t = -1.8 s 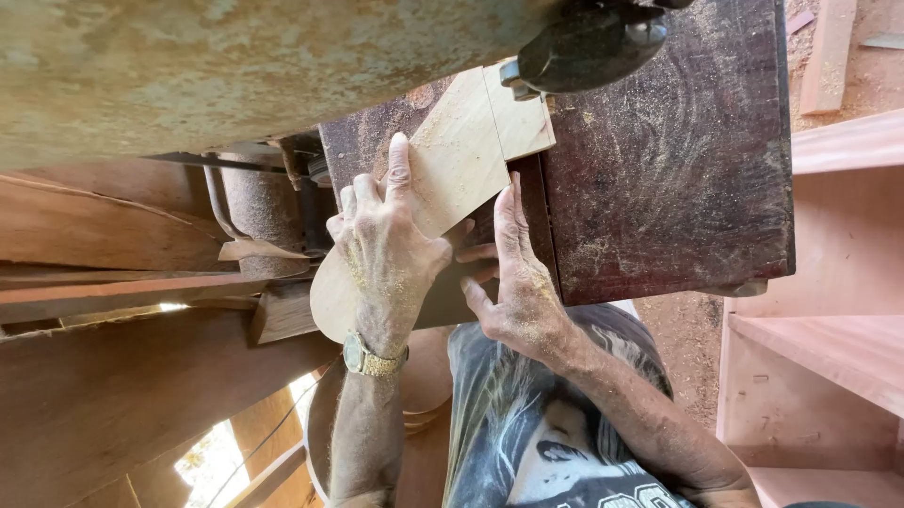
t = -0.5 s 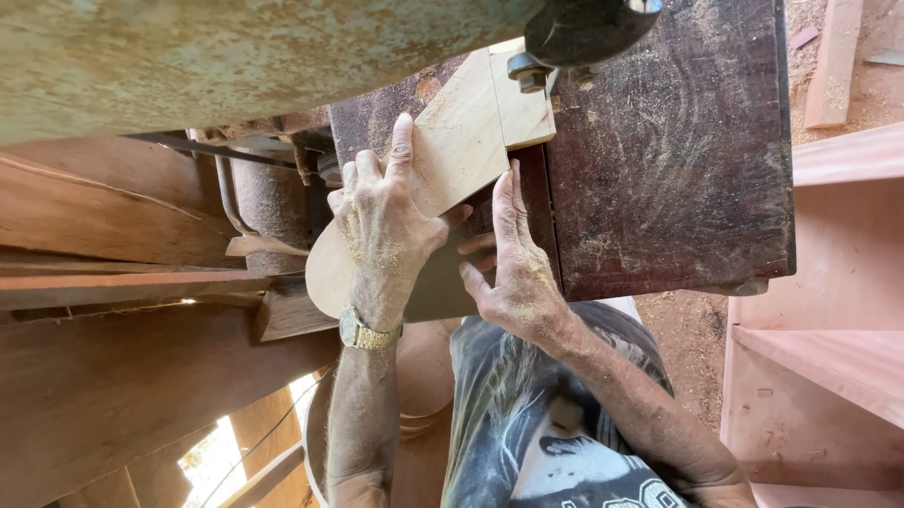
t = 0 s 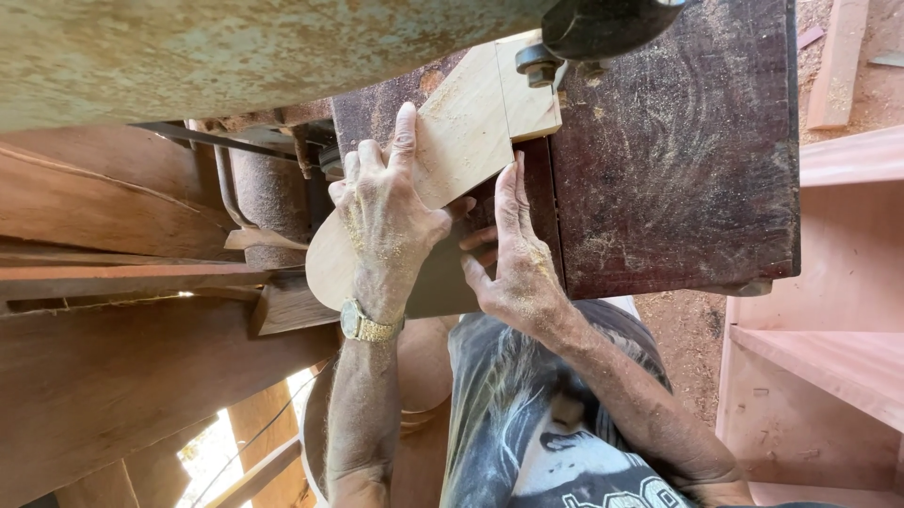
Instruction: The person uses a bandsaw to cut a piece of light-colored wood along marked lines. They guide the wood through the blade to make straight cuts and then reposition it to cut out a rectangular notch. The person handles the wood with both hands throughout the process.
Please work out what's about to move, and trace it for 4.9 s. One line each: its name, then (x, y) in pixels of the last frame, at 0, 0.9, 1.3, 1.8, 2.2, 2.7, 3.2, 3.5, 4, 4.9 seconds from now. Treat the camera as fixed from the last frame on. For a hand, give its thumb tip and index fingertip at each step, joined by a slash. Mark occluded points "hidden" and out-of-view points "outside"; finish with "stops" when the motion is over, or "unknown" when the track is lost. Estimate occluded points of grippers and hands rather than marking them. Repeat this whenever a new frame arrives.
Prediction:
light wooden leg piece with rounded end and cut tenon: (432, 158) (434, 151) (432, 149) (433, 150) (435, 149) (434, 146) (436, 145) (436, 145) (433, 170) (470, 258)
small rectangular wood offcut: hidden hidden hidden hidden hidden hidden hidden hidden (607, 155) (641, 146)
left hand: (464, 203)/(403, 101) (453, 201)/(404, 97) (459, 195)/(401, 93) (456, 194)/(403, 94) (458, 192)/(403, 92) (444, 200)/(404, 88) (440, 194)/(404, 87) (436, 196)/(404, 85) (479, 200)/(403, 108) (519, 289)/(424, 237)
right hand: (472, 260)/(519, 164) (470, 253)/(519, 156) (471, 249)/(518, 153) (471, 248)/(519, 151) (470, 247)/(520, 150) (472, 244)/(520, 146) (470, 243)/(521, 143) (471, 238)/(522, 142) (496, 357)/(480, 339) (651, 193)/(647, 110)

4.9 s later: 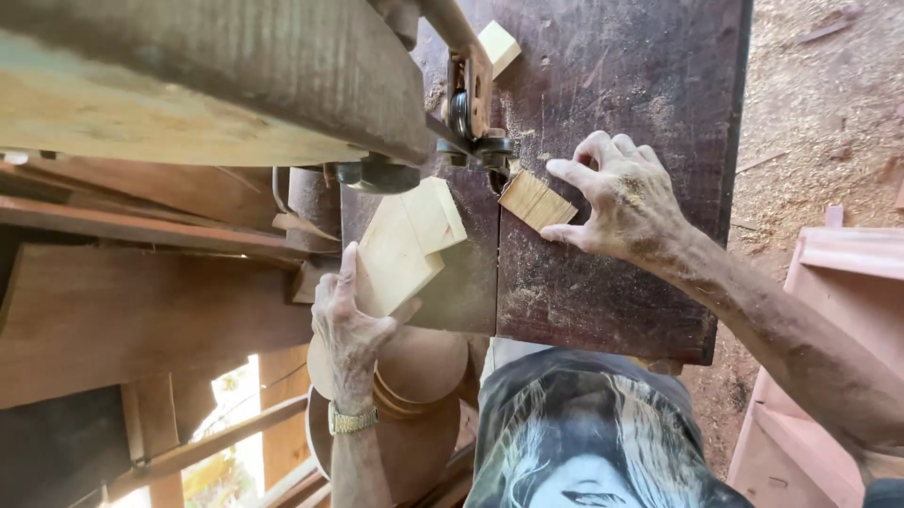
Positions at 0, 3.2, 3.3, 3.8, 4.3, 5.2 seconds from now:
light wooden leg piece with rounded end and cut tenon: (384, 268) (358, 105) (345, 101) outside outside outside
left hand: (424, 303)/(347, 244) (363, 114)/(362, 106) (358, 101)/(350, 91) outside (285, 4)/outside outside
right hand: (548, 244)/(554, 170) outside outside outside outside outside

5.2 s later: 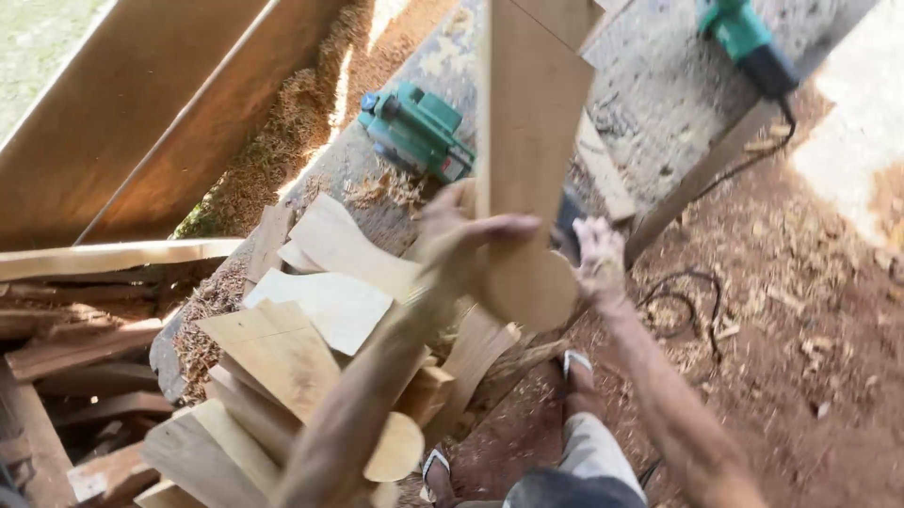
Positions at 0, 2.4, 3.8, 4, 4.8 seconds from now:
light wooden leg piece with rounded end and cut tenon: (531, 141) (457, 317) hidden hidden hidden
left hand: (522, 217)/(494, 185) outside outside outside outside
right hand: (549, 259)/(578, 228) (655, 351)/(641, 334) outside unknown

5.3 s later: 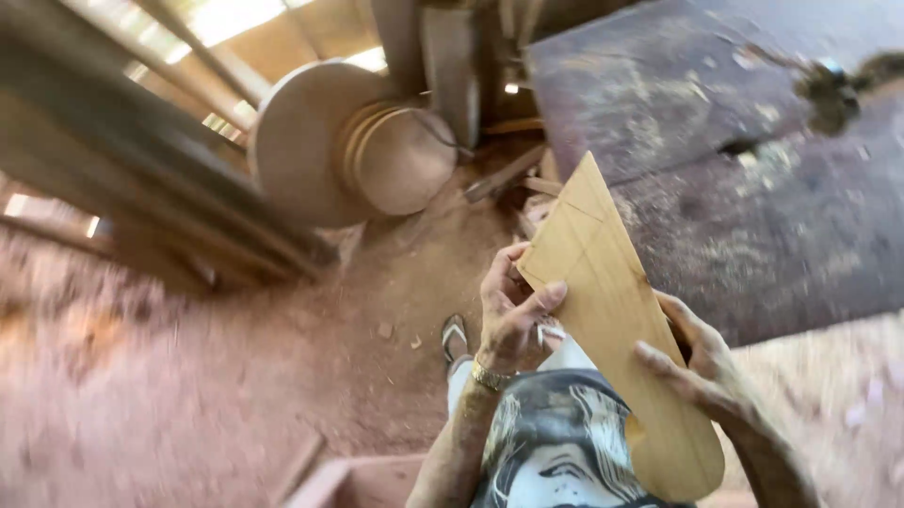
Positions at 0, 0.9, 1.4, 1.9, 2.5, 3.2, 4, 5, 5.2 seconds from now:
light tapered wooden leg piece with pencil lines: (621, 325) (624, 242) (555, 230) (575, 172) (551, 149) (559, 118) (560, 93) (573, 79) (572, 77)
left hand: (559, 284)/(541, 245) (569, 218)/(567, 136) (535, 193)/(563, 141) (432, 246)/(486, 156) (455, 182)/(503, 104) (521, 157)/(613, 55) (523, 121)/(625, 35) (532, 111)/(639, 25) (534, 107)/(639, 29)
right hand: (636, 354)/(641, 297) (608, 324)/(671, 252) (506, 284)/(596, 263) (506, 171)/(614, 193) (645, 184)/(697, 184) (553, 176)/(711, 157) (551, 140)/(697, 136) (560, 130)/(708, 123) (560, 128)/(708, 122)

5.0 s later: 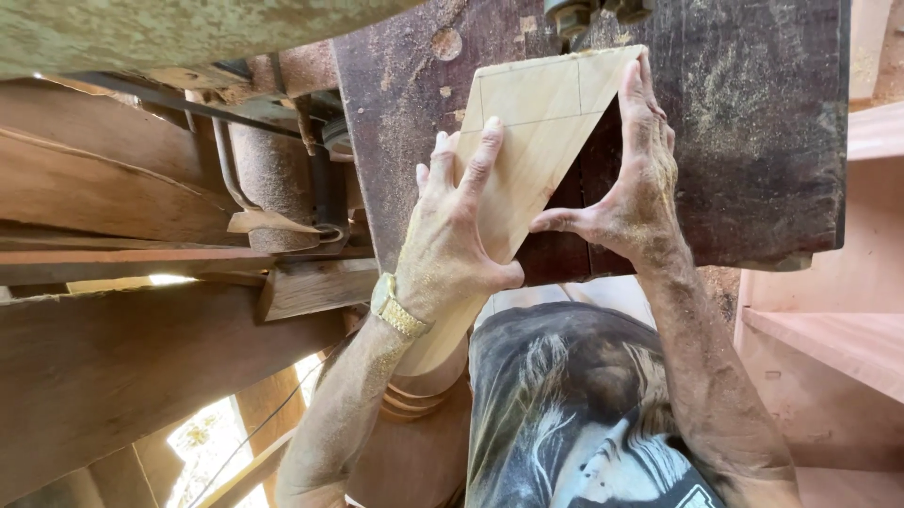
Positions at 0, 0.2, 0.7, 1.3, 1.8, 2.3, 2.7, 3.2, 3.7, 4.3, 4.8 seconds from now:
left hand: (507, 268)/(490, 120) (507, 266)/(491, 117) (510, 265)/(492, 115) (508, 264)/(492, 115) (505, 262)/(489, 114) (508, 256)/(490, 109) stops
right hand: (531, 229)/(641, 71) (529, 228)/(639, 70) (532, 223)/(641, 61) (534, 222)/(639, 65) (532, 220)/(638, 62) (534, 216)/(634, 58) (534, 223)/(633, 55) (535, 218)/(634, 50) stops

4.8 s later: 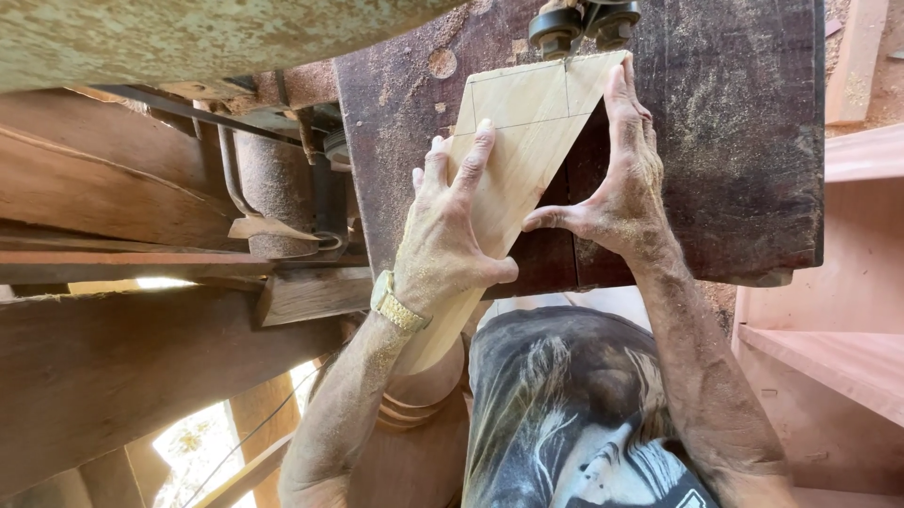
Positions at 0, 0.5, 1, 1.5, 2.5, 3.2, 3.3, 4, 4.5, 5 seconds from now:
left hand: (502, 266)/(484, 122) (506, 266)/(485, 119) (508, 267)/(484, 117) (510, 266)/(479, 123) (512, 262)/(482, 119) (515, 259)/(482, 118) stops
right hand: (527, 230)/(626, 71) (527, 226)/(626, 70) (528, 226)/(624, 65) (526, 225)/(619, 65) (526, 229)/(620, 62) (526, 231)/(615, 86) (519, 246)/(602, 103) (520, 243)/(600, 96) (519, 241)/(601, 90) (522, 242)/(592, 97)

